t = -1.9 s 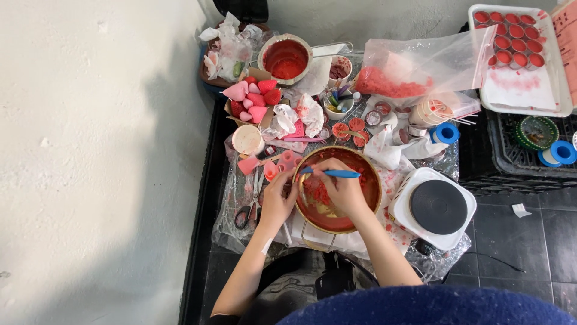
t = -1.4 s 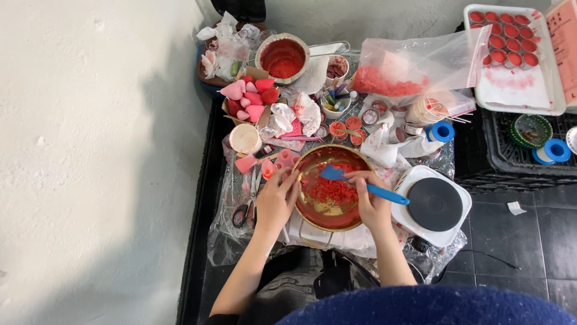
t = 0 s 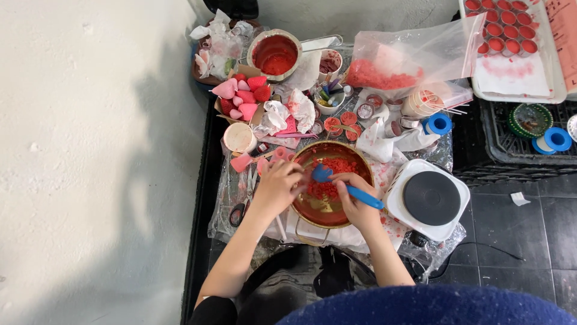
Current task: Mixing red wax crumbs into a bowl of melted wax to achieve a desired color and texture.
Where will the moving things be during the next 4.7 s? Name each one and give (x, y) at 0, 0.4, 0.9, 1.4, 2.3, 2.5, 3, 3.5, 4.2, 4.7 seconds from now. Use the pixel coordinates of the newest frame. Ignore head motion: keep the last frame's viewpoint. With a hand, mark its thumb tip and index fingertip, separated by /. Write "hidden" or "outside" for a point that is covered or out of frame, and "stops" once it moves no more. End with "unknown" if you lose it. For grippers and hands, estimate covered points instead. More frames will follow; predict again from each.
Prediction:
left hand: (303, 190)/(302, 182) (292, 185)/(289, 181) (293, 174)/(299, 169) (289, 178)/(298, 158) (291, 170)/(293, 155) (293, 166)/(292, 153) (296, 162)/(295, 151) (297, 159)/(297, 148) (301, 162)/(298, 160) (301, 177)/(298, 175)
right hand: (339, 181)/(335, 179) (332, 185)/(332, 179) (329, 185)/(330, 179) (329, 184)/(330, 178) (328, 184)/(329, 179) stops

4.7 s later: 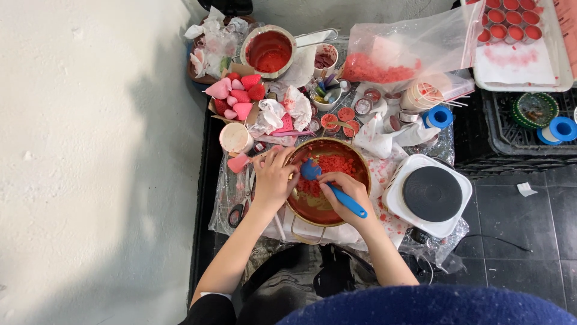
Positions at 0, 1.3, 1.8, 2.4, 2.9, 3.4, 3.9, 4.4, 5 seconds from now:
blue silicone spatula: (334, 189) (390, 185) (376, 188) (370, 190) (365, 193) (375, 185) (379, 185) stops
left hand: (297, 176)/(294, 175) (339, 213)/(347, 203) (329, 228)/(325, 178) (329, 226)/(322, 174) (329, 226)/(321, 175) (338, 211)/(346, 202) (327, 202)/(333, 199) (338, 204)/(335, 201) (330, 206)/(342, 199)
right hand: (322, 187)/(324, 181) (372, 171)/(374, 164) (361, 175)/(365, 185) (359, 173)/(362, 187) (354, 176)/(358, 191) (363, 167)/(365, 182) (367, 167)/(370, 184) stops

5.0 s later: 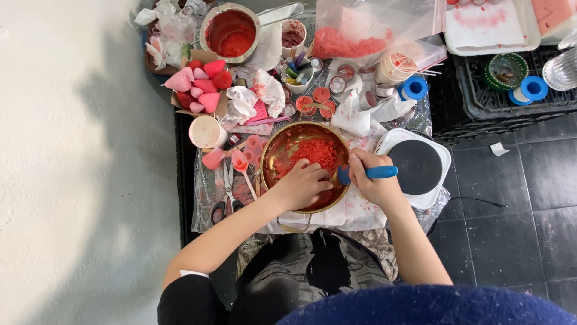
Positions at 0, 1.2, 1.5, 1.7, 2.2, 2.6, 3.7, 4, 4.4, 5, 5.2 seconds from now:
large flat red wax flake: hidden (304, 190) (287, 165) (287, 145) (297, 152) stops
left hand: (317, 197)/(329, 188) (297, 182)/(298, 178) (281, 152)/(280, 147) (277, 151)/(288, 144) (305, 202)/(306, 201) (309, 208)/(315, 201) (302, 206)/(310, 197) (303, 205)/(303, 202) (285, 166)/(287, 162) (294, 207)/(296, 205) (294, 204)/(295, 201)

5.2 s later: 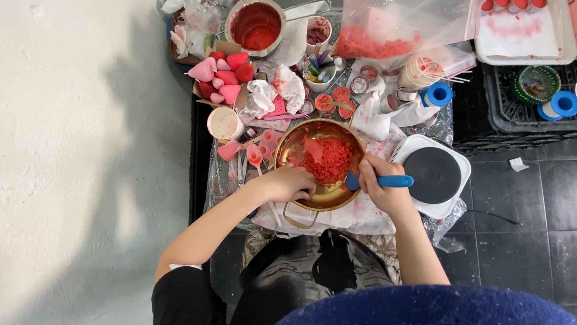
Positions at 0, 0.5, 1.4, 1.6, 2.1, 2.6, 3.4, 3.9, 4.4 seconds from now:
left hand: (305, 201)/(306, 197) (304, 204)/(309, 200) (297, 199)/(303, 197) (299, 199)/(301, 197) (295, 198)/(304, 196) (296, 190)/(298, 187) (297, 193)/(293, 183) (286, 175)/(288, 167) (286, 154)/(293, 155)

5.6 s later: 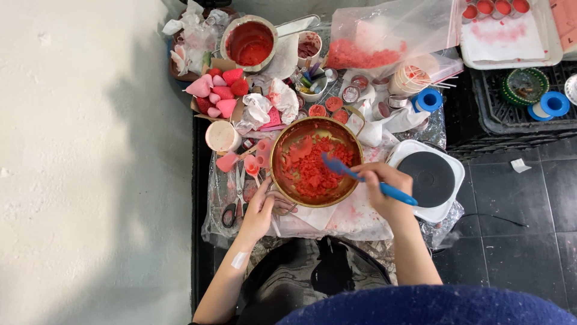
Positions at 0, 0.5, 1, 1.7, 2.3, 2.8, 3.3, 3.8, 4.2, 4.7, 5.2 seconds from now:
gold metal pot with two handles: (316, 162) (322, 152) (304, 147) (281, 133) (332, 141) (399, 147) (436, 166) (444, 168) (441, 166) (439, 162) (439, 162)
blue silicone spatula: (369, 180) (391, 172) (350, 156) (320, 139) (367, 160) (430, 177) (457, 197) (458, 201) (454, 196) stops
stained white paper sheet: (315, 215) (316, 206) (313, 198) (312, 191) (322, 170) stops
left hand: (272, 194)/(275, 174) (271, 188)/(276, 165) (259, 188)/(264, 165) (240, 181)/(243, 158) (276, 175)/(285, 154) (330, 165)/(343, 142) (372, 169)/(385, 150) (385, 163)/(388, 142) (378, 176)/(379, 157) (362, 178)/(368, 175) (340, 155)/(344, 150)
right hand: (367, 170)/(359, 169) (400, 161)/(396, 161) (338, 190)/(377, 149) (344, 175)/(357, 153) (370, 153)/(346, 143) (443, 174)/(401, 156) (517, 200)/(503, 181) (445, 229)/(449, 228) (422, 224)/(421, 224) (425, 220)/(412, 216) (451, 225)/(477, 221)

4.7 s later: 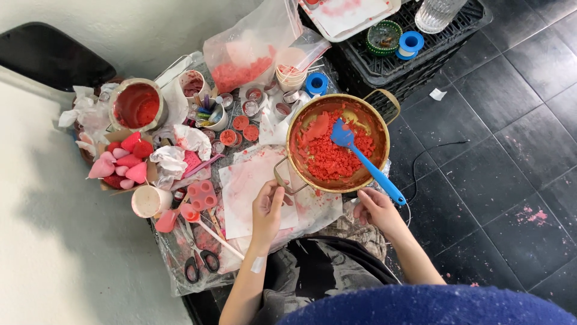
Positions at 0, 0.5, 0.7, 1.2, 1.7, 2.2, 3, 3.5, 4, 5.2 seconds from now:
gold metal pot with two handles: (338, 143) (338, 143) (338, 143) (337, 147) (330, 154) (334, 153) (339, 156) stops
blue silicone spatula: (367, 162) (367, 162) (368, 160) (370, 153) (389, 175) (374, 172) (355, 171) (340, 169) (318, 182) (340, 171)
left hand: (282, 188)/(288, 182) (255, 178)/(257, 170) (284, 179)/(275, 153) (295, 189)/(288, 170) (290, 195)/(278, 182) (288, 191)/(280, 162) (286, 183)/(284, 155) stops
right hand: (361, 193)/(353, 193) (373, 191)/(391, 177) (384, 184)/(391, 175) (389, 151)/(380, 155) (426, 165)/(402, 179) (393, 177)/(382, 168) (352, 163)/(362, 163) (334, 163)/(335, 162) (306, 180)/(310, 175) (336, 167)/(335, 168)

